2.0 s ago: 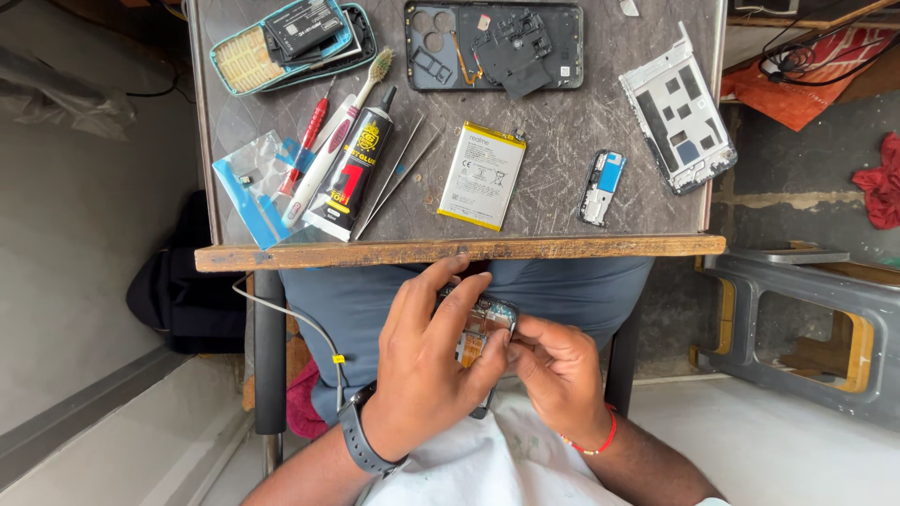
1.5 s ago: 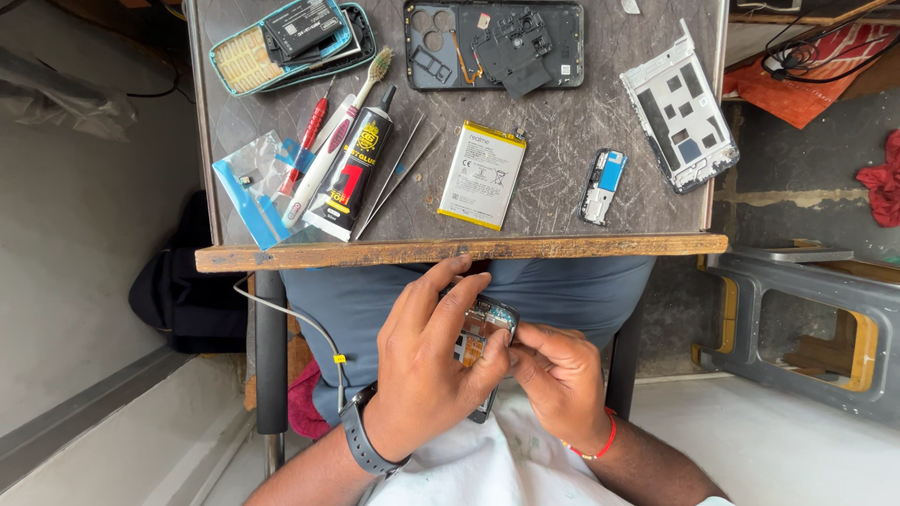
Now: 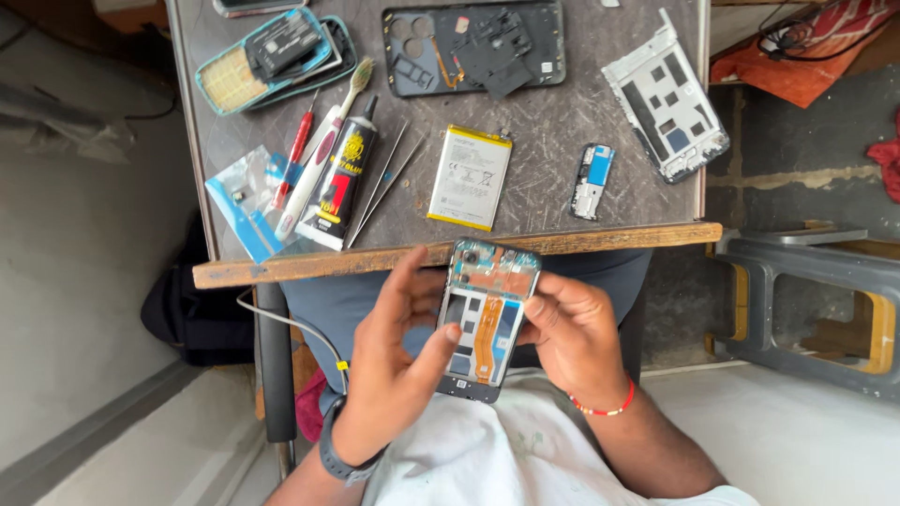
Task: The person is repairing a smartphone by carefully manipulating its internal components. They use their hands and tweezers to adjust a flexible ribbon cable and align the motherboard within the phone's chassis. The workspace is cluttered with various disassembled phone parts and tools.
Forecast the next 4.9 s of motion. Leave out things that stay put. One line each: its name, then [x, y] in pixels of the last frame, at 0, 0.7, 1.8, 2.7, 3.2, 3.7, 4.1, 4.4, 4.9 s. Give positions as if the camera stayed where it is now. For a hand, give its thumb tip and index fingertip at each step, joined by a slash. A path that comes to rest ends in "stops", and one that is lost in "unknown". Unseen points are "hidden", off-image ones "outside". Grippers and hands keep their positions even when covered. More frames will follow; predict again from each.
open smartphone chassis with orange ribbon cable: [484, 320] [467, 271] [488, 289] [500, 298] [501, 305] [505, 307] [508, 309] [490, 349] [462, 377]
left hand: [458, 325]/[425, 246] [441, 317]/[417, 263] [452, 337]/[446, 280] [460, 344]/[456, 288] [463, 347]/[460, 289] [464, 348]/[461, 290] [466, 348]/[464, 293] [455, 380]/[452, 328] [439, 397]/[426, 361]
right hand: [532, 299]/[505, 280] [507, 344]/[483, 316] [509, 340]/[492, 308] [532, 318]/[520, 288] [542, 312]/[534, 300] [551, 299]/[533, 268] [557, 294]/[546, 282] [537, 326]/[520, 313] [512, 414]/[485, 386]

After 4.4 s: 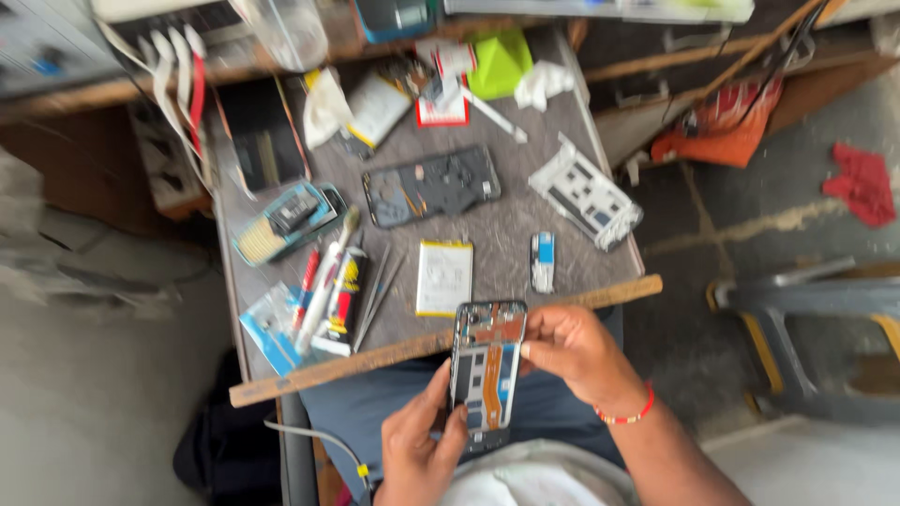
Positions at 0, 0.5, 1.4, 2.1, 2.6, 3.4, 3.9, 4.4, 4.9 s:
open smartphone chassis with orange ribbon cable: [487, 374] [474, 410] [443, 317] [452, 295] [453, 297] [452, 300] [464, 305] stops
left hand: [460, 409]/[448, 360] [458, 434]/[440, 401] [426, 360]/[401, 314] [430, 340]/[404, 292] [434, 344]/[408, 296] [432, 349]/[406, 301] [440, 351]/[417, 306] stops
right hand: [526, 345]/[509, 335] [526, 438]/[496, 415] [496, 354]/[475, 337] [505, 341]/[483, 320] [505, 341]/[482, 323] [500, 352]/[478, 333] [505, 349]/[492, 342] [504, 349]/[489, 340] [503, 348]/[483, 329]

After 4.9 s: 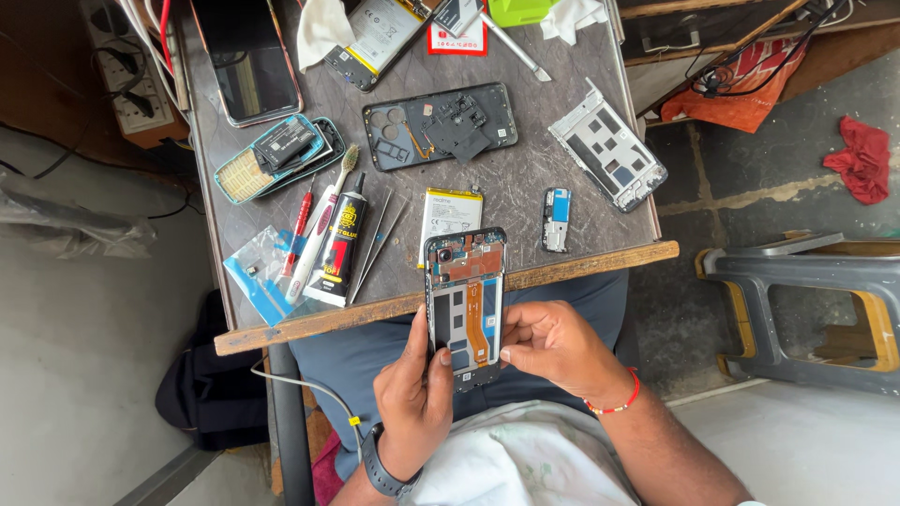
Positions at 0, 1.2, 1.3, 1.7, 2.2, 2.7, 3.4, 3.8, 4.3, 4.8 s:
open smartphone chassis with orange ribbon cable: [465, 309] [472, 313] [472, 314] [478, 317] [482, 321] [489, 327] [494, 333] [493, 338] [495, 345] [499, 353]
left hand: [440, 350]/[420, 304] [447, 355]/[429, 306] [448, 356]/[430, 306] [453, 360]/[434, 308] [455, 360]/[439, 310] [459, 364]/[446, 313] [462, 369]/[450, 319] [462, 376]/[452, 327] [461, 379]/[450, 329] [463, 386]/[447, 329]
right hand: [505, 354]/[486, 334] [511, 339]/[494, 327] [513, 336]/[494, 316] [516, 328]/[499, 310] [523, 320]/[508, 291] [533, 314]/[516, 297] [538, 305]/[523, 292] [541, 308]/[531, 302] [543, 310]/[532, 306] [545, 318]/[536, 318]

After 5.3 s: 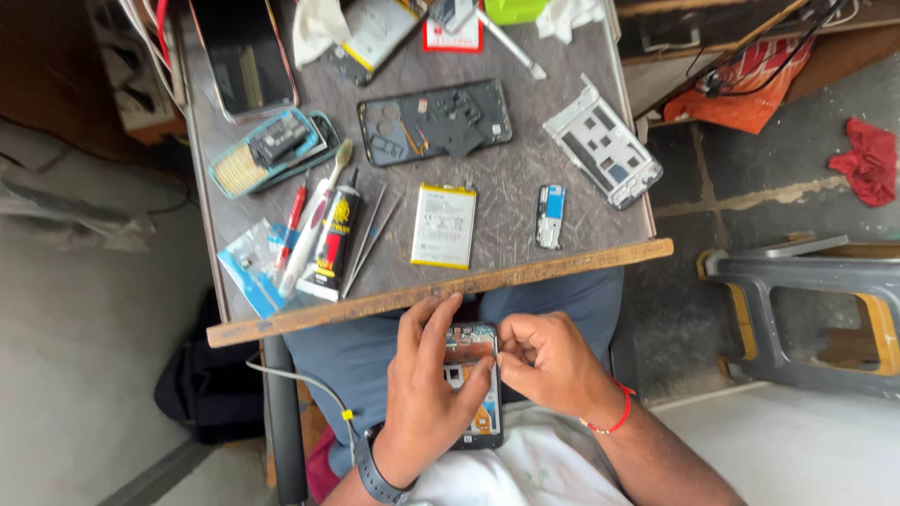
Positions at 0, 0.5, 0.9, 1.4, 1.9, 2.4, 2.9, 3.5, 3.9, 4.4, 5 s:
open smartphone chassis with orange ribbon cable: [471, 385] [467, 382] [466, 385] [467, 383] [465, 388] [461, 381] [464, 379] [480, 366] [527, 367] [551, 322] [548, 319]
clear and blue plastic bag: [256, 267] [256, 267] [256, 267] [256, 267] [256, 267] [256, 267] [256, 267] [256, 267] [256, 267] [256, 267] [230, 238]
left hand: [485, 362]/[454, 295] [480, 358]/[458, 303] [479, 351]/[457, 309] [478, 359]/[458, 308] [477, 362]/[457, 308] [472, 352]/[450, 304] [474, 352]/[453, 304] [458, 352]/[428, 288] [476, 368]/[486, 340] [346, 317]/[333, 311] [225, 277]/[196, 234]
right hand: [502, 360]/[508, 363] [499, 360]/[504, 361] [498, 361]/[499, 360] [498, 360]/[500, 359] [494, 364]/[494, 360] [494, 407]/[475, 369] [491, 420]/[483, 413] [531, 386]/[512, 371] [582, 301]/[560, 257] [579, 290]/[560, 273] [576, 283]/[559, 270]

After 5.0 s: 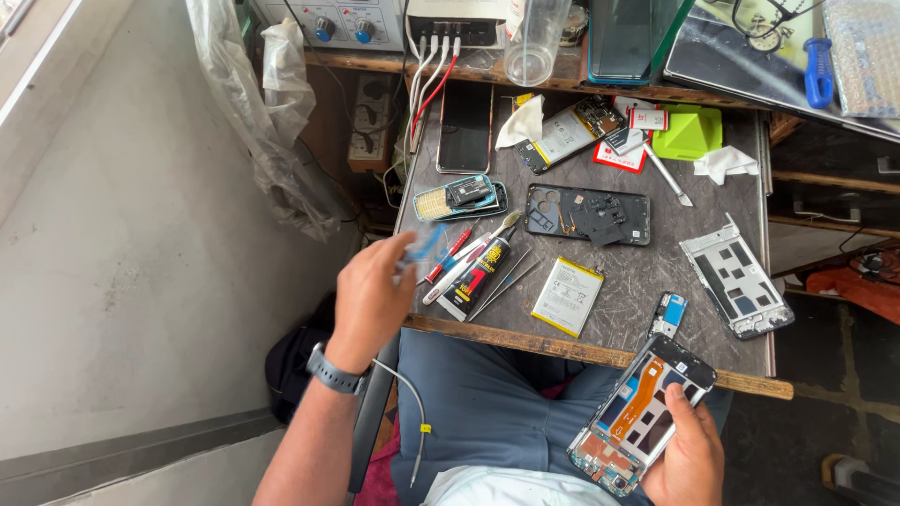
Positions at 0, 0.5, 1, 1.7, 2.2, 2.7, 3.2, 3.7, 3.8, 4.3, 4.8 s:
open smartphone chassis with orange ribbon cable: [641, 415] [629, 417] [613, 425] [610, 410] [602, 434] [609, 441] [625, 485] [637, 496] [638, 497] stops
clear and blue plastic bag: [423, 247] [487, 236] [487, 265] stops
slim flat metal pry tool: [458, 256] hidden hidden hidden [420, 252] [514, 394] [518, 445] [556, 486] [558, 485] [559, 491] [566, 497]
left hand: [417, 269]/[416, 234] [455, 264]/[456, 259] [446, 265]/[445, 263] [441, 274]/[432, 272] [448, 267]/[448, 254] [537, 396]/[540, 385] [570, 442]/[582, 439] [614, 474]/[624, 468] [620, 474]/[630, 464] [619, 475]/[632, 462] [618, 483]/[637, 465]
right hand: [678, 388]/[662, 372] [663, 391]/[647, 378] [643, 400]/[628, 383] [635, 395]/[622, 377] [632, 412]/[617, 391] [639, 431]/[668, 372] [667, 448]/[683, 405] [653, 437]/[661, 427] [652, 437]/[655, 425] [655, 438]/[643, 429] [647, 442]/[643, 432]

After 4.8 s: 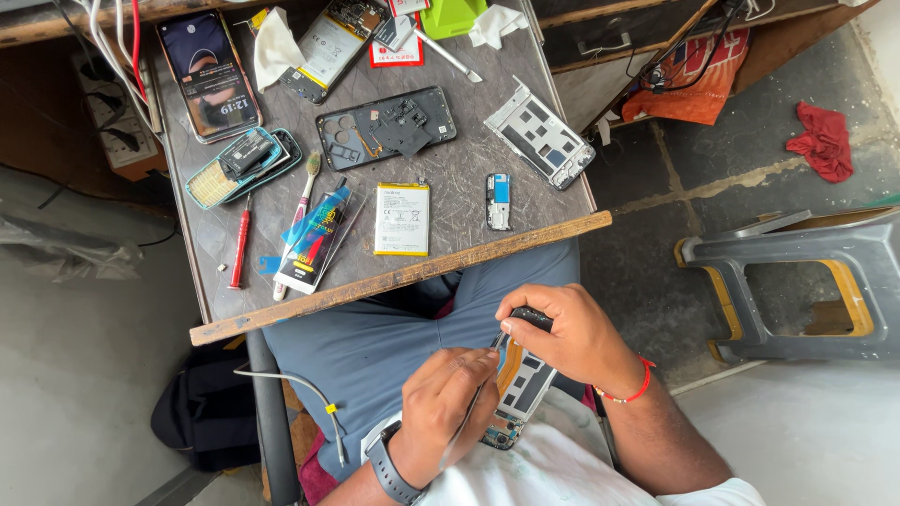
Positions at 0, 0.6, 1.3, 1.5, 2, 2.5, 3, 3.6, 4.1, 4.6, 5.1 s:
slim flat metal pry tool: [470, 405] [462, 419] [452, 431] [449, 431] [438, 437] [429, 441] [425, 444] [425, 457] [424, 462] [423, 464] [405, 450]
left hand: [490, 377]/[493, 355] [487, 380]/[488, 365] [475, 390]/[478, 378] [475, 392]/[475, 380] [467, 397]/[468, 388] [458, 409]/[459, 397] [455, 413]/[456, 404] [454, 423]/[457, 409] [452, 429]/[455, 413] [450, 434]/[453, 416] [438, 413]/[445, 402]
right hand: [508, 325]/[503, 318] [504, 333]/[504, 323] [500, 341]/[507, 326] [500, 342]/[508, 327] [504, 342]/[511, 326] [503, 338]/[510, 323] [507, 335]/[513, 320] [515, 338]/[522, 323] [514, 337]/[521, 324] stops

